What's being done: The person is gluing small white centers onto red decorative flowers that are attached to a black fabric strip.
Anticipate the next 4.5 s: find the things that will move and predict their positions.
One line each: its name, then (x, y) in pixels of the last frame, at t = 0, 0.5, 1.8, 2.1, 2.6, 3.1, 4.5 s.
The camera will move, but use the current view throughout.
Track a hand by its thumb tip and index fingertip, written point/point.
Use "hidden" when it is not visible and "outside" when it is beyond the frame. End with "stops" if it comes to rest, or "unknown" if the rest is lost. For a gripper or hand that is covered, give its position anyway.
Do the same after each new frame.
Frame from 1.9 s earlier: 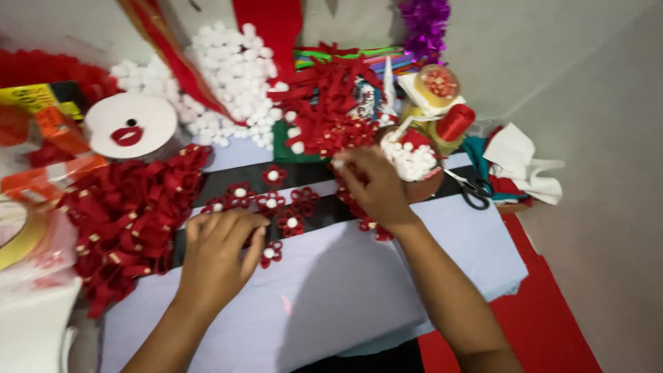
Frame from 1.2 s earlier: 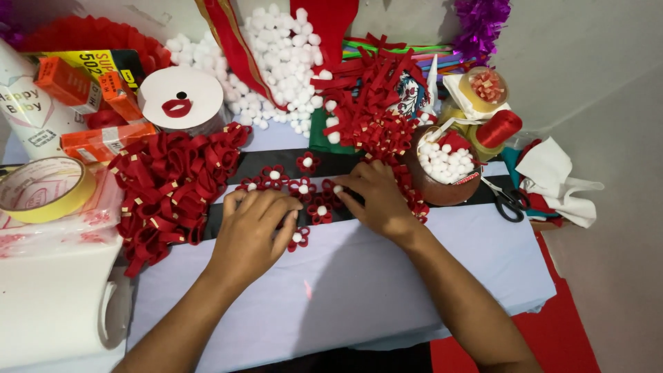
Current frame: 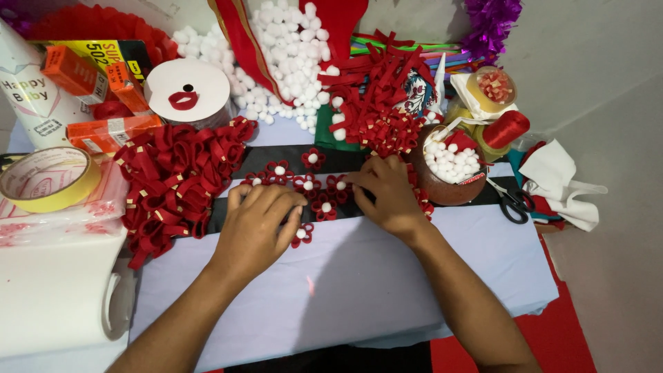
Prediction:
right hand: (352, 186)/(352, 187) (354, 189)/(349, 189) (386, 164)/(387, 153) (359, 185)/(361, 181) (348, 191)/(349, 182) (345, 190)/(346, 181) (419, 138)/(422, 135)

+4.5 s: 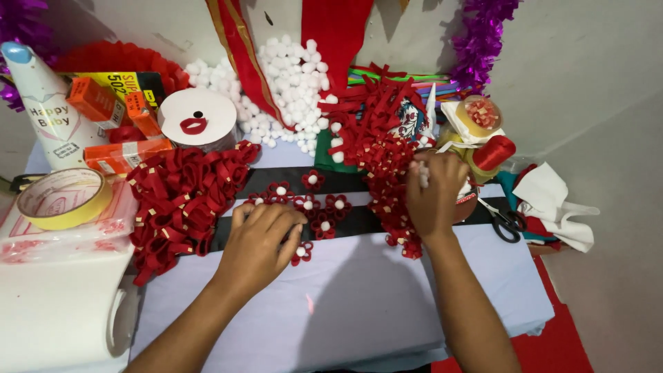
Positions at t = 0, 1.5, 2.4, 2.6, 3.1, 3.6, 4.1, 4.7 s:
left hand: (300, 228)/(302, 223) (291, 220)/(292, 216) (286, 215)/(286, 212) (288, 217)/(288, 213) (289, 217)/(288, 214) (291, 219)/(290, 214) stops
right hand: (411, 161)/(414, 158) (390, 172)/(400, 187) (381, 180)/(390, 187) (390, 177)/(395, 186) (378, 189)/(386, 193) (373, 196)/(381, 193) (377, 187)/(385, 191) (382, 199)/(380, 195)

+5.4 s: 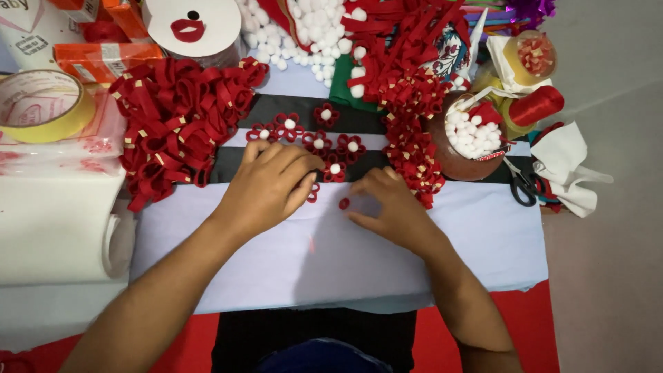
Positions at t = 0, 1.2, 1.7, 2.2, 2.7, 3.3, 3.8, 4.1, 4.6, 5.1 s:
small red fabric loop: hidden hidden hidden (395, 176) (345, 207) stops
left hand: (316, 175)/(319, 167) (331, 206)/(329, 202) (327, 204)/(324, 202) (328, 198)/(325, 200) (326, 201)/(323, 201) (329, 207)/(327, 203) (330, 205)/(325, 198) (331, 207)/(326, 203) (329, 207)/(326, 204) (329, 208)/(328, 198)
right hand: (348, 214)/(351, 196) (408, 161)/(415, 164) (407, 175)/(411, 175) (392, 174)/(394, 170) (351, 211)/(344, 208) (340, 218)/(341, 214) (345, 219)/(342, 212) (341, 217)/(342, 212) (341, 216)/(343, 214) (355, 209)/(349, 205)

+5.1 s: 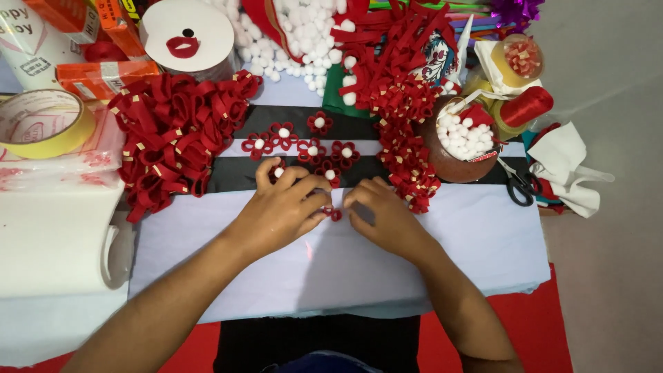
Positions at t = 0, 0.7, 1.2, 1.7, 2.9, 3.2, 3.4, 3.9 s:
small red fabric loop: hidden hidden hidden (361, 187) (343, 212) (341, 214) (338, 213) (331, 206)
left hand: (324, 213)/(322, 204) (314, 182)/(309, 182) (316, 189)/(313, 190) (328, 199)/(326, 194) (335, 216)/(339, 192) (338, 223)/(341, 201) (338, 220)/(341, 204) (335, 211)/(331, 199)
right hand: (350, 214)/(344, 211) (443, 152)/(441, 153) (397, 161)/(406, 157) (360, 195)/(359, 179) (350, 213)/(350, 206) (346, 219)/(344, 216) (344, 218)/(342, 213) (337, 216)/(337, 205)

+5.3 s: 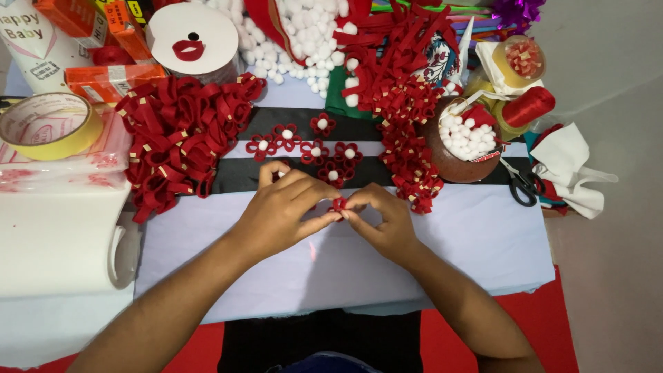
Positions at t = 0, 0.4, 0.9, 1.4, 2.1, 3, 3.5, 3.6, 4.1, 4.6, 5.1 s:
small red fabric loop: (339, 204) (329, 193) (328, 191) (310, 170) (319, 177) (331, 193) (336, 207) (336, 207) (351, 209) (348, 212) (346, 212)
left hand: (339, 213)/(338, 195) (334, 201)/(328, 187) (329, 196)/(326, 182) (313, 178)/(307, 164) (318, 184)/(315, 168) (332, 201)/(328, 186) (337, 217)/(337, 200) (337, 216)/(339, 200) (327, 213)/(324, 207) stops
right hand: (343, 211)/(344, 206) (369, 180)/(368, 177) (356, 186)/(358, 179) (355, 187)/(358, 182) (346, 182)/(358, 174) (374, 184)/(373, 182) (344, 211)/(341, 207) (345, 213)/(341, 208) (353, 215)/(352, 212) (351, 216)/(351, 213) (349, 218)/(347, 215)

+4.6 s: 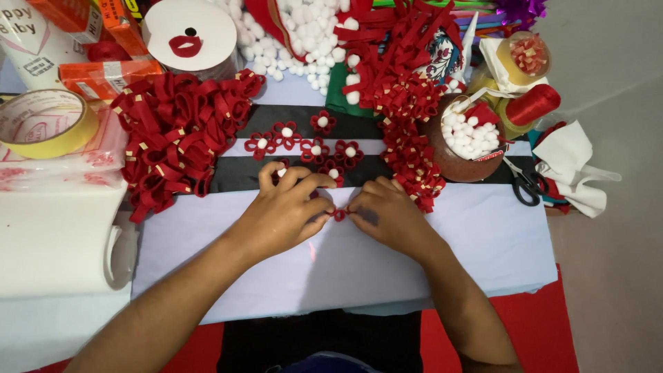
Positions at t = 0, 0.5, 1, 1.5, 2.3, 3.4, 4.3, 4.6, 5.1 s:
small red fabric loop: hidden hidden hidden hidden hidden (351, 191) (344, 206) (343, 209) (348, 205)
left hand: (325, 217)/(323, 211) (328, 218)/(325, 212) (334, 210)/(330, 204) (326, 195)/(322, 192) (327, 201)/(327, 196) (335, 206)/(334, 195) (340, 210)/(338, 203) (339, 209)/(333, 210) (342, 216)/(341, 197)
right hand: (351, 216)/(352, 213) (349, 218)/(348, 214) (408, 164)/(406, 159) (401, 166)/(403, 158) (398, 171)/(399, 168) (351, 203)/(352, 194) (346, 211)/(343, 207) (344, 214)/(344, 208) (350, 211)/(354, 202)

